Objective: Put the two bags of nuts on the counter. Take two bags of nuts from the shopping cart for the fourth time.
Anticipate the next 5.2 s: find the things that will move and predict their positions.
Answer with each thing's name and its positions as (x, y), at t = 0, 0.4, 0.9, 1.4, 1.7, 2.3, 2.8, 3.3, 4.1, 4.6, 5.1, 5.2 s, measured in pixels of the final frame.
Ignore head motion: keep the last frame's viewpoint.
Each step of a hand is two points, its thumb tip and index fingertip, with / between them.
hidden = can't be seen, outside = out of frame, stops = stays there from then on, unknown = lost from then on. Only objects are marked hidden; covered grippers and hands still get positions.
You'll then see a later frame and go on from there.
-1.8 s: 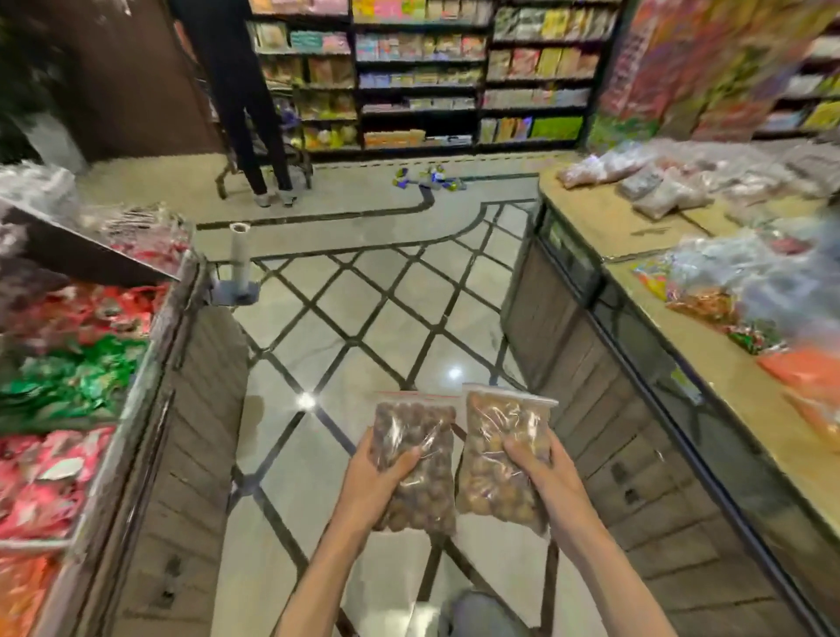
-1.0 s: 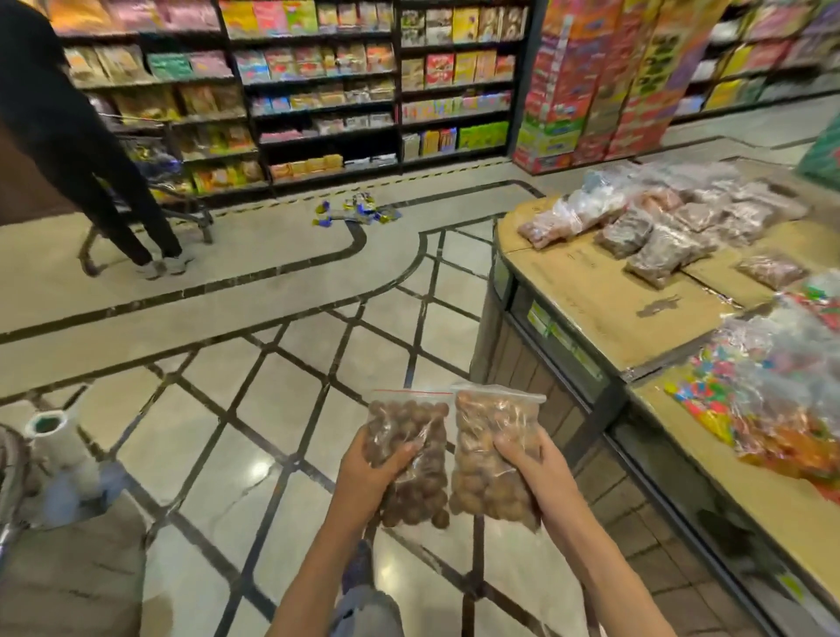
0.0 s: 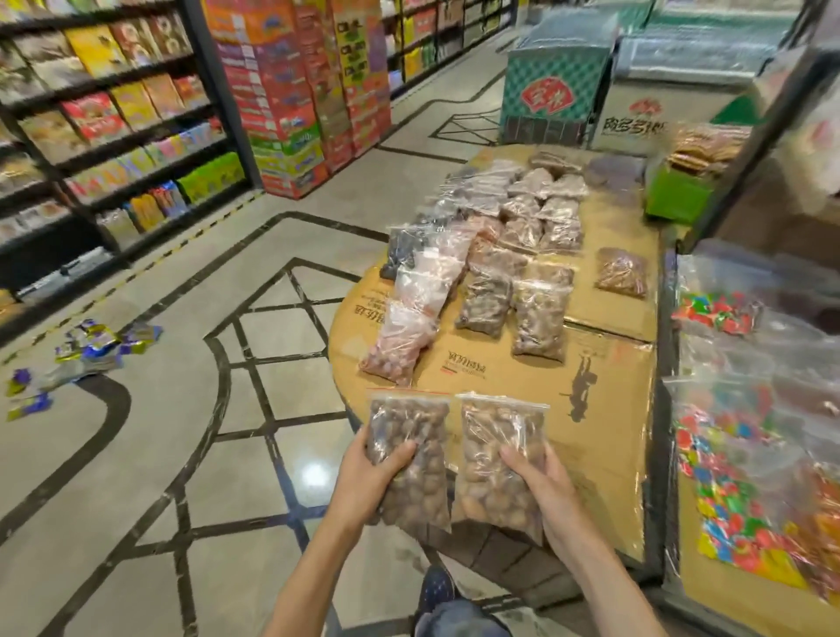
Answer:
clear bag of dark brown round nuts: (408, 462) (446, 375) (480, 321) (482, 325) (481, 325) (474, 328) (474, 328) (474, 328) hidden hidden hidden hidden
clear bag of tan nuts: (500, 466) (520, 392) (543, 363) (530, 358) (527, 349) (530, 354) (530, 354) (530, 354) hidden hidden hidden hidden
left hand: (415, 449)/(401, 425) (457, 355)/(439, 337) (494, 307)/(477, 292) (485, 320)/(461, 287) (483, 320)/(462, 286) (483, 342)/(476, 307) (496, 442)/(506, 410) outside/(681, 626) unknown
right hand: (499, 443)/(524, 417) (523, 365)/(539, 365) (543, 340)/(557, 343) (528, 333)/(552, 335) (521, 335)/(545, 338) (515, 361)/(569, 341) (515, 465)/(573, 441) outside unknown

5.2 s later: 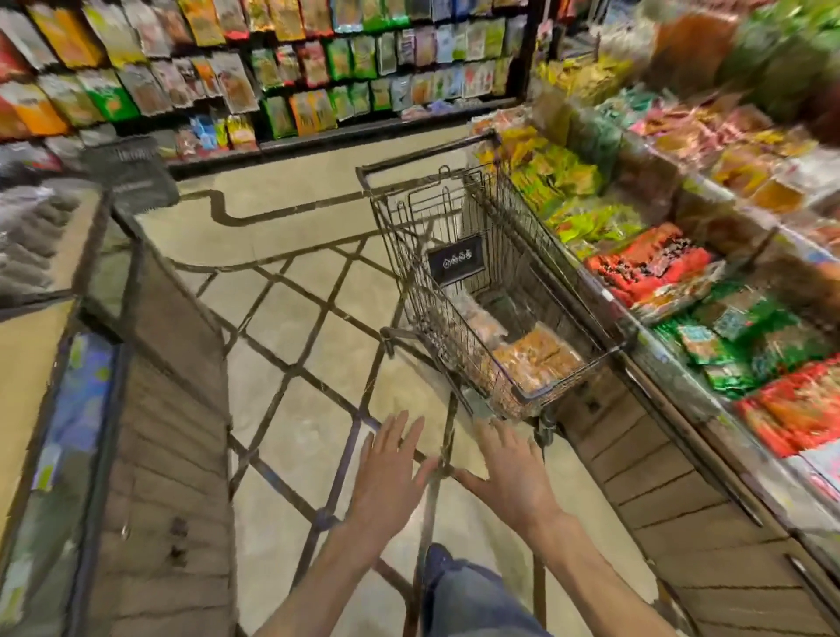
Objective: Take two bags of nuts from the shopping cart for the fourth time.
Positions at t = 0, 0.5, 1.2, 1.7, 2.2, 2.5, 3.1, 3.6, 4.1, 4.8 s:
clear bag of dark brown round nuts: (462, 306) (462, 306) (462, 306) (455, 316) (446, 290) (446, 289) (471, 254) (522, 266) (629, 440) outside
clear bag of tan nuts: (484, 328) (484, 328) (484, 328) (484, 328) (476, 327) (478, 327) (502, 292) (540, 312) (640, 535) outside
left hand: (434, 450)/(419, 412) (459, 298)/(456, 283) (461, 287)/(461, 281) (466, 316)/(453, 315) (451, 292)/(448, 286) (453, 290)/(448, 286) (480, 252)/(482, 254) (529, 262)/(542, 262) (635, 449)/(663, 443) outside
right hand: (451, 465)/(476, 414) (464, 323)/(493, 301) (473, 293)/(500, 295) (480, 313)/(501, 329) (475, 313)/(486, 340) (476, 316)/(487, 334) (504, 272)/(522, 297) (539, 301)/(558, 313) (654, 517)/(679, 553) unknown

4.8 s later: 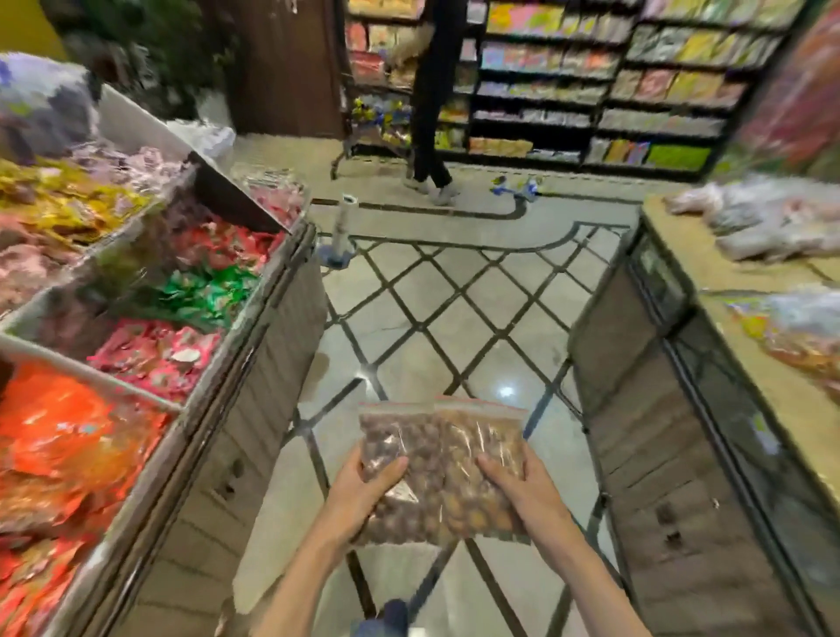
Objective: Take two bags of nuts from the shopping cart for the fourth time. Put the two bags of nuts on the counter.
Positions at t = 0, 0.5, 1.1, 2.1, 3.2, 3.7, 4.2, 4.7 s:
clear bag of dark brown round nuts: (400, 475) (464, 306) (544, 216) (658, 201) (702, 222) stops
clear bag of tan nuts: (483, 472) (520, 319) (583, 236) (675, 215) (718, 239) stops
left hand: (411, 459)/(396, 436) (473, 289)/(467, 283) (559, 198)/(552, 204) (671, 186)/(672, 192) (716, 205)/(710, 211) (699, 202)/(711, 192) (650, 208)/(670, 207) (622, 241)/(645, 253)
right hand: (475, 454)/(486, 430) (519, 297)/(522, 296) (586, 217)/(593, 221) (689, 186)/(702, 217) (726, 219)/(752, 237) (704, 213)/(741, 227) (649, 217)/(684, 225) (610, 252)/(637, 271)

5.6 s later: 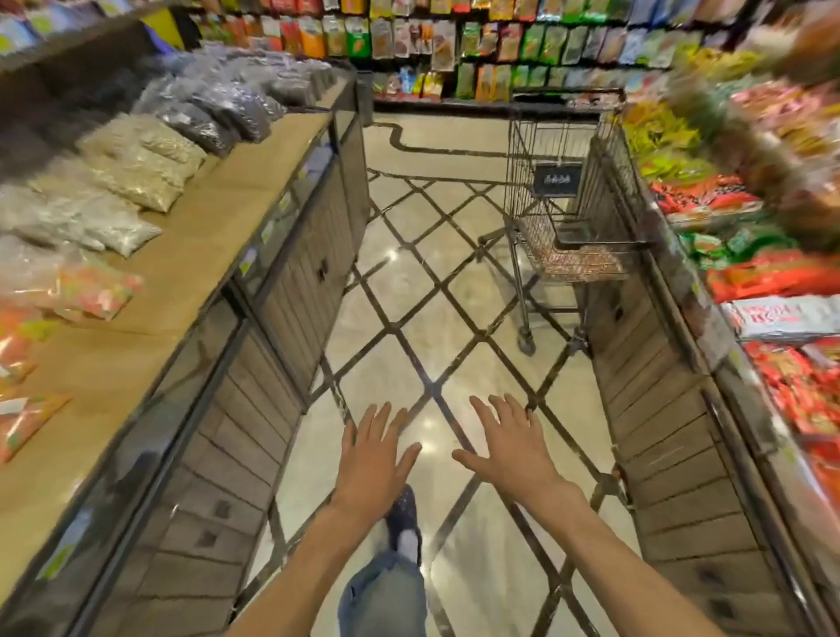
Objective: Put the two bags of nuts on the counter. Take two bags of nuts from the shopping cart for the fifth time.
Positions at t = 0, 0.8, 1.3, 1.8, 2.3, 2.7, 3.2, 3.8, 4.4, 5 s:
clear bag of dark brown round nuts: hidden hidden (536, 223) (536, 223) (536, 223) (537, 223) (537, 209) (543, 199) (570, 159) (583, 181)
clear bag of tan nuts: hidden hidden (544, 237) (544, 237) (544, 237) (544, 237) (543, 236) (544, 231) (577, 173) (571, 191)
left hand: (416, 437)/(404, 411) (495, 222)/(489, 221) (540, 154)/(534, 167) (554, 157)/(556, 165) (542, 205)/(548, 205) (538, 222)/(533, 219) (536, 212)/(539, 206) (551, 195)/(544, 203) (582, 147)/(582, 164) (588, 166)/(603, 183)
right hand: (452, 446)/(474, 392) (508, 245)/(528, 229) (541, 185)/(563, 182) (558, 161)/(578, 178) (553, 197)/(569, 216) (549, 217)/(562, 231) (542, 226)/(547, 245) (543, 222)/(548, 235) (576, 165)/(589, 177) (571, 181)/(579, 194)

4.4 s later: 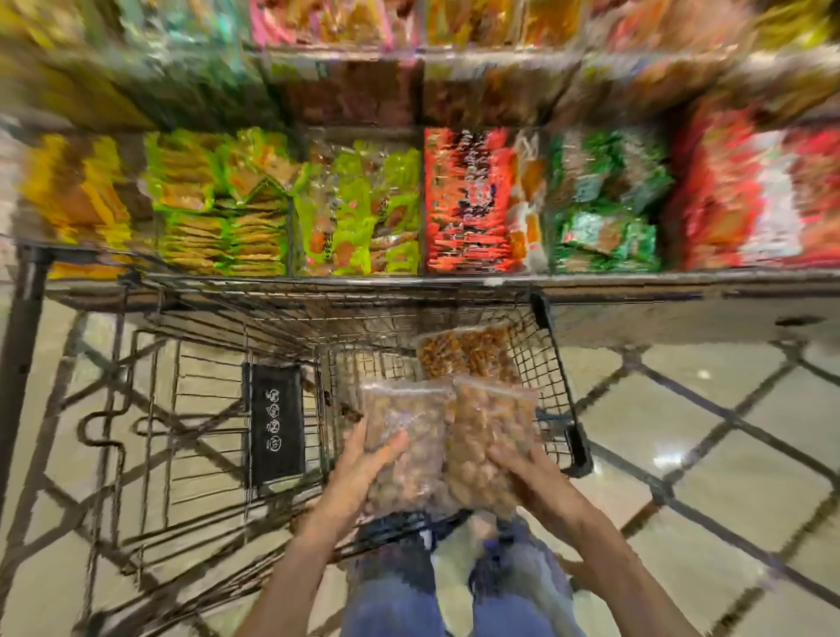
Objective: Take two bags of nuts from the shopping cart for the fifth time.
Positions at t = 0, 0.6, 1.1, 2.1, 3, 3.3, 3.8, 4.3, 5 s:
clear bag of dark brown round nuts: (404, 447) (784, 527) outside outside outside hidden hidden hidden hidden
clear bag of tan nuts: (490, 444) outside outside outside hidden hidden hidden hidden hidden
left hand: (412, 430)/(385, 403) (804, 523)/(718, 444) outside outside outside outside outside outside outside
right hand: (483, 451)/(495, 414) outside outside outside outside unknown

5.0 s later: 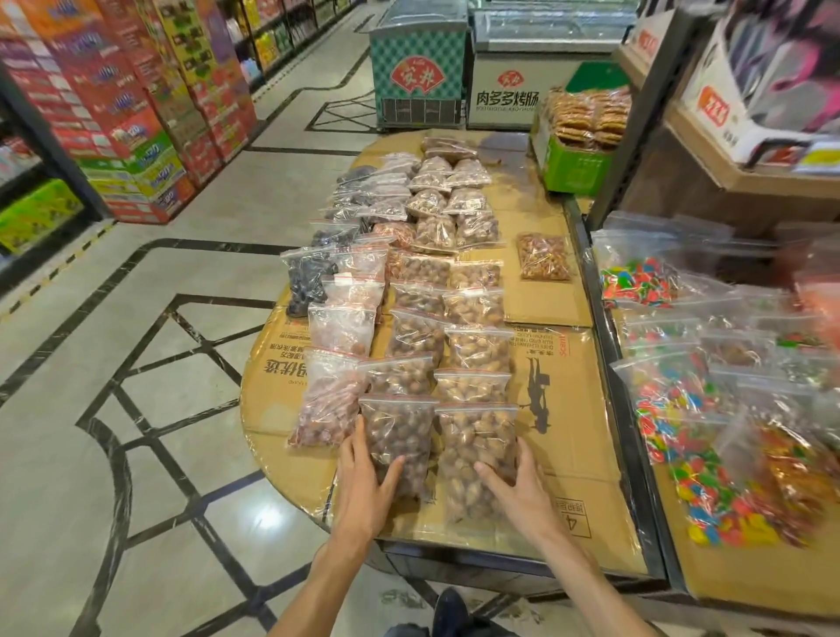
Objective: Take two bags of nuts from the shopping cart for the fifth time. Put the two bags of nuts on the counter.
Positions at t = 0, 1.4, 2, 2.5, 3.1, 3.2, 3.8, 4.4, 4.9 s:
clear bag of dark brown round nuts: (398, 447) outside hidden hidden hidden hidden hidden hidden hidden
clear bag of tan nuts: (478, 461) outside hidden hidden hidden hidden hidden hidden hidden
left hand: (401, 453)/(357, 414) outside unknown
right hand: (475, 456)/(520, 426) outside unknown

